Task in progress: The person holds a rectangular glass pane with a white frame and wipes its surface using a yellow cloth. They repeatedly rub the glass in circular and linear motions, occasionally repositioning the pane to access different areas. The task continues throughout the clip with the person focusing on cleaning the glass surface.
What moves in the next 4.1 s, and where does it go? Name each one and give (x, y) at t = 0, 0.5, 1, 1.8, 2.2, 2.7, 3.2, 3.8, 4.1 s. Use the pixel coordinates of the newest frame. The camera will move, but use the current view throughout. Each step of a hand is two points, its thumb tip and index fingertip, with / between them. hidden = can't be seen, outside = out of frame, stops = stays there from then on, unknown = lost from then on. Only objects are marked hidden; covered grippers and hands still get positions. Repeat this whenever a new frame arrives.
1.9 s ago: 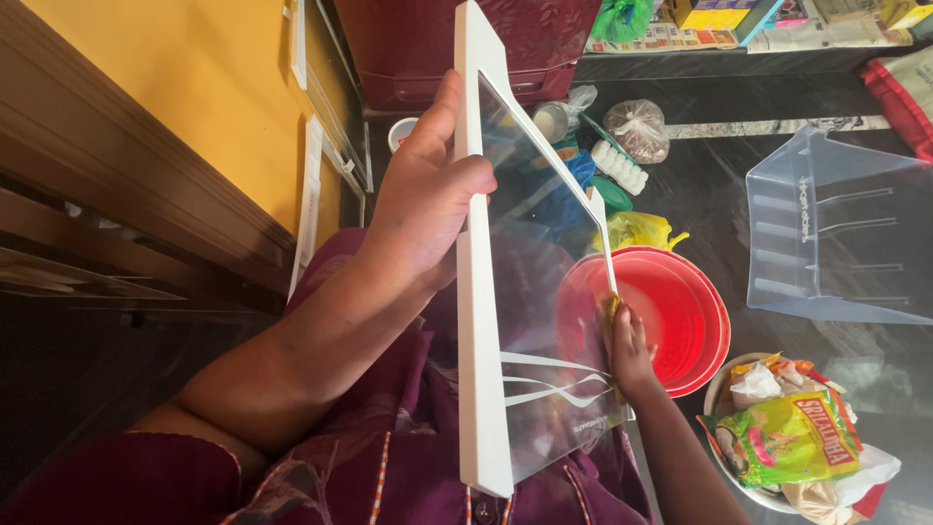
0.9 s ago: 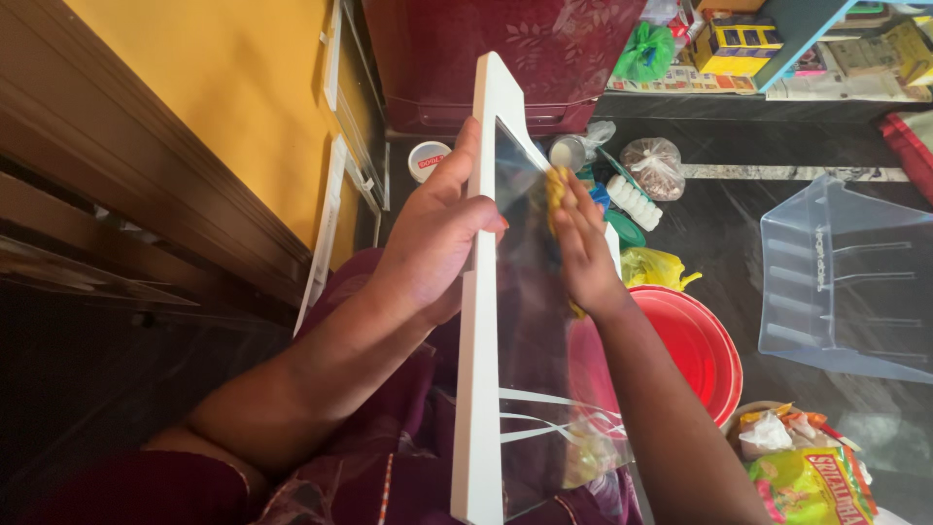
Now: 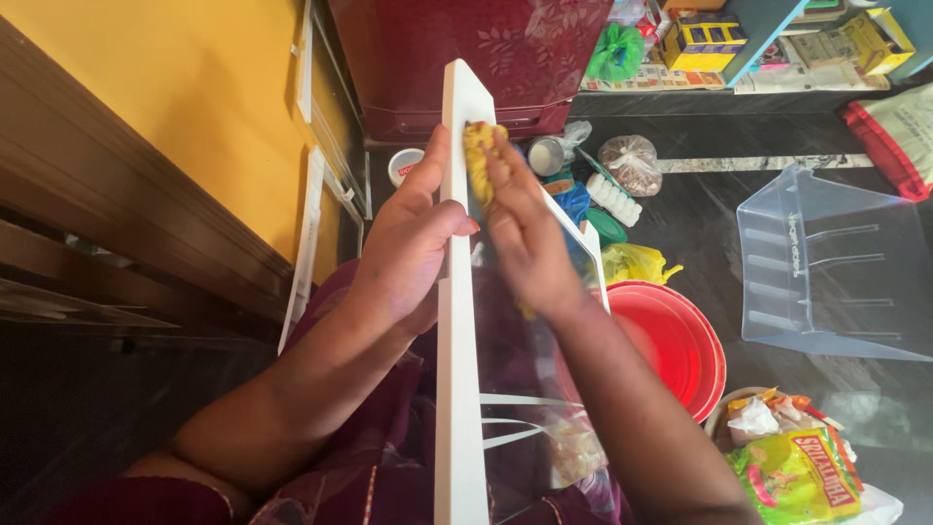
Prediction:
yellow cloth: (483, 160) (583, 240) (601, 284) (626, 459) (592, 351) (588, 305) (548, 285) (537, 262) (584, 293)
right hand: (494, 206)/(484, 152) (590, 260)/(571, 237) (602, 312)/(598, 285) (612, 447)/(613, 439) (631, 313)/(645, 277) (594, 296)/(587, 284) (562, 263)/(538, 243) (546, 260)/(543, 225) (588, 274)/(588, 266)

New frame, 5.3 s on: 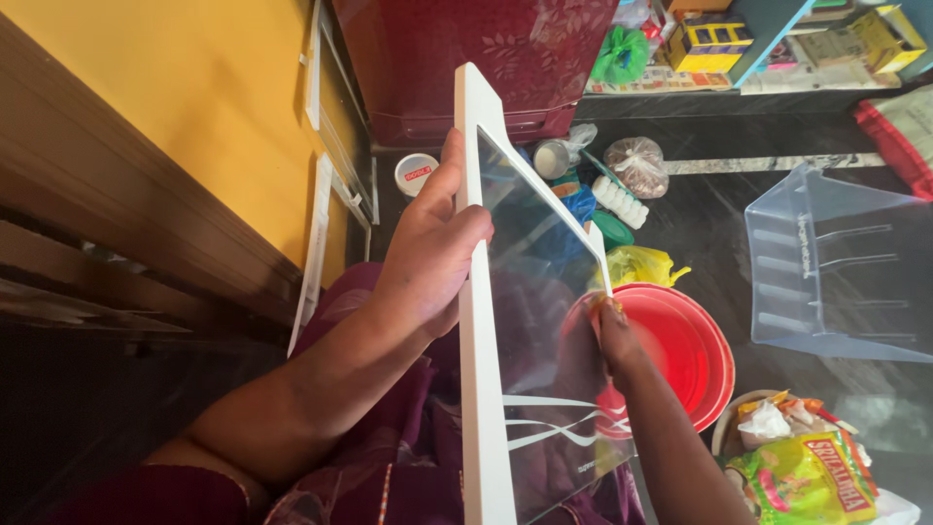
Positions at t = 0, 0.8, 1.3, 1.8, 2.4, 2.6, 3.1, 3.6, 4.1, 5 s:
glass shelf with white frame: (542, 314) (538, 323) (537, 317) (535, 319) (542, 314) (544, 313) (535, 305) (531, 292) (544, 280) (537, 292)
yellow cloth: (602, 314) (465, 100) (469, 86) (508, 148) (584, 219) (578, 219) (569, 222) (606, 280) (593, 236) (605, 286)
left hand: (489, 225)/(469, 129) (493, 240)/(467, 136) (496, 237)/(474, 132) (489, 236)/(467, 126) (493, 237)/(469, 129) (498, 232)/(476, 126) (474, 218)/(457, 120) (462, 206)/(456, 113) (473, 206)/(468, 109) (475, 205)/(466, 112)
right hand: (610, 300)/(597, 305) (481, 136)/(461, 89) (481, 129)/(458, 90) (499, 61)/(480, 85) (581, 212)/(591, 198) (577, 204)/(580, 206) (566, 221)/(565, 208) (600, 267)/(600, 264) (597, 224)/(594, 219) (612, 295)/(607, 291)

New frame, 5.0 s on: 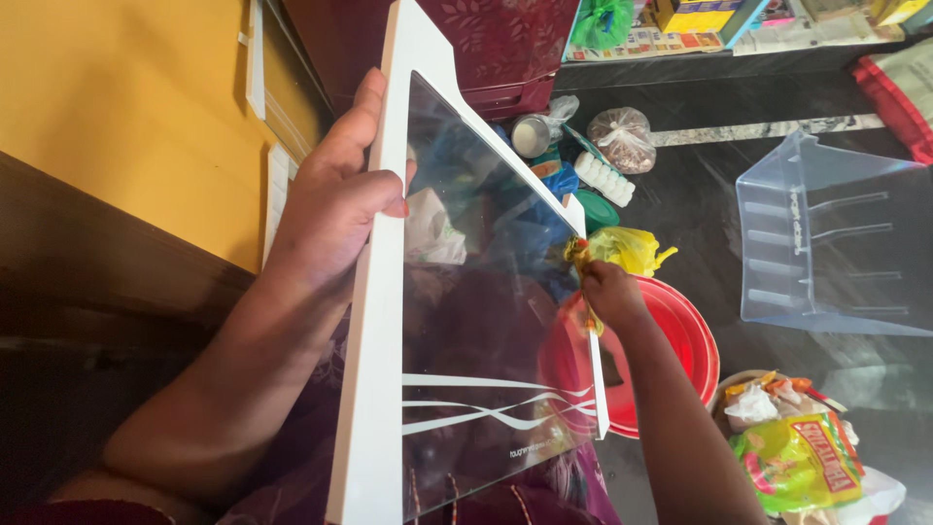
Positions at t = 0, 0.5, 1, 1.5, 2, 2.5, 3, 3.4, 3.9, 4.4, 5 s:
glass shelf with white frame: (477, 289) (477, 287) (477, 285) (470, 292) (478, 297) (479, 287) (496, 270) (551, 148) (526, 270) (473, 314) (434, 364)
yellow cloth: (582, 267) (603, 381) (544, 409) (558, 330) (514, 309) (562, 383) (609, 344) (732, 286) (652, 360) (633, 380) (588, 399)
left hand: (395, 195)/(386, 84) (398, 175)/(382, 73) (398, 175)/(365, 74) (397, 196)/(378, 85) (402, 200)/(385, 104) (394, 199)/(378, 95) (403, 194)/(413, 97) (332, 84)/outside (137, 70)/(262, 142) (210, 203)/(305, 247) (276, 348)/(344, 331)
right hand: (588, 276)/(584, 272) (607, 402)/(604, 399) (545, 414)/(543, 414) (572, 347)/(566, 317) (522, 318)/(510, 294) (563, 406)/(561, 390) (610, 309)/(593, 322) (773, 242)/(744, 252) (676, 337)/(686, 329) (630, 364)/(618, 341) (628, 430)/(631, 415)

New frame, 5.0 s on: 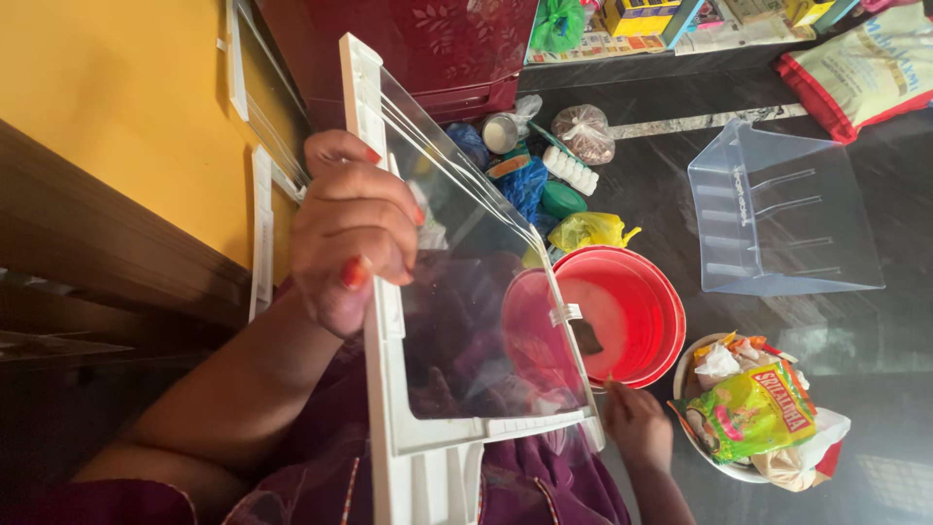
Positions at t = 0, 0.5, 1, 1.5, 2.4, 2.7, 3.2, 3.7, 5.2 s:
glass shelf with white frame: (469, 292) (479, 299) (467, 286) (460, 292) (486, 277) (486, 280) (486, 278) (483, 271) (475, 268)
yellow cloth: (580, 359) (529, 377) (462, 380) (432, 228) (450, 296) (559, 301) (489, 331) (549, 361) (558, 185)
left hand: (352, 269)/(382, 279) (418, 333)/(420, 319) (382, 247)/(359, 157) (394, 274)/(375, 165) (419, 279)/(378, 170) (418, 282)/(392, 162) (413, 259)/(375, 145) (414, 242)/(384, 145) (419, 275)/(385, 167)
right hand: (614, 396)/(615, 383) (574, 389)/(535, 349) (487, 460)/(450, 397) (442, 259)/(448, 173) (465, 360)/(457, 313) (558, 304)/(563, 289) (493, 365)/(496, 318) (570, 397)/(567, 373) (557, 179)/(561, 178)

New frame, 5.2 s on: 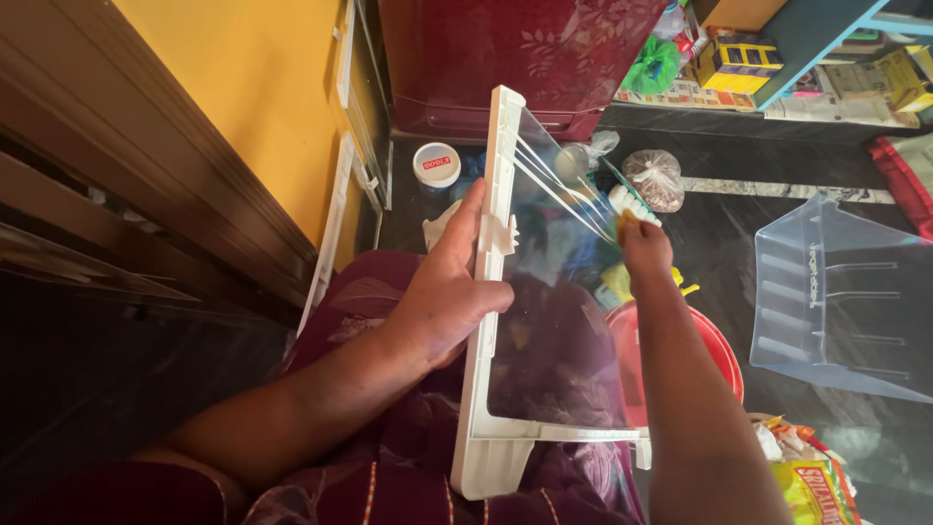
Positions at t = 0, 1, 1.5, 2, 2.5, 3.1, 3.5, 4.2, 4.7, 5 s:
glass shelf with white frame: (557, 303) (557, 312) (572, 322) (584, 316) (581, 312) (583, 316) (570, 322) (568, 319) (573, 325) (571, 317)
yellow cloth: (628, 229) (532, 268) (526, 393) (596, 416) (658, 409) (620, 419) (603, 351) (540, 371) (571, 328) (570, 372)
left hand: (502, 298)/(487, 184) (501, 302)/(478, 193) (506, 308)/(491, 199) (516, 306)/(524, 209) (514, 296)/(519, 202) (513, 298)/(516, 205) (509, 308)/(512, 208) (500, 310)/(507, 206) (502, 310)/(512, 215) (499, 305)/(502, 207)
right hand: (630, 223)/(633, 222) (544, 311)/(521, 268) (549, 463)/(512, 425) (621, 460)/(601, 451) (664, 438)/(659, 434) (630, 399)/(627, 384) (627, 329)/(613, 318) (559, 428)/(527, 398) (558, 359)/(567, 325) (586, 422)/(576, 396)

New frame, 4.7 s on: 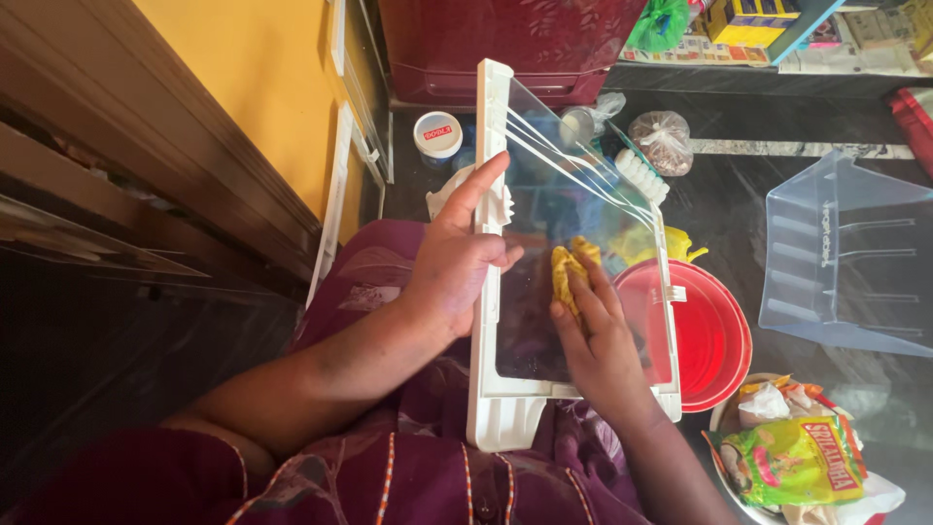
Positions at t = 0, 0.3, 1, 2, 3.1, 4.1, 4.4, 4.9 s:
glass shelf with white frame: (573, 268) (570, 261) (570, 257) stops
yellow cloth: (571, 274) (573, 320) (512, 244) (674, 317) (683, 294) (523, 273) (640, 266) (507, 289)
left hand: (501, 258)/(507, 161) (498, 253)/(497, 154) (489, 246)/(472, 143) (491, 241)/(472, 142) (494, 227)/(471, 143) stops
right hand: (559, 305)/(567, 272) (589, 366)/(579, 343) (531, 286)/(527, 269) (683, 267)/(684, 286) (667, 285)/(683, 296) (530, 298)/(528, 279) (636, 268)/(640, 261) (514, 336)/(509, 306)

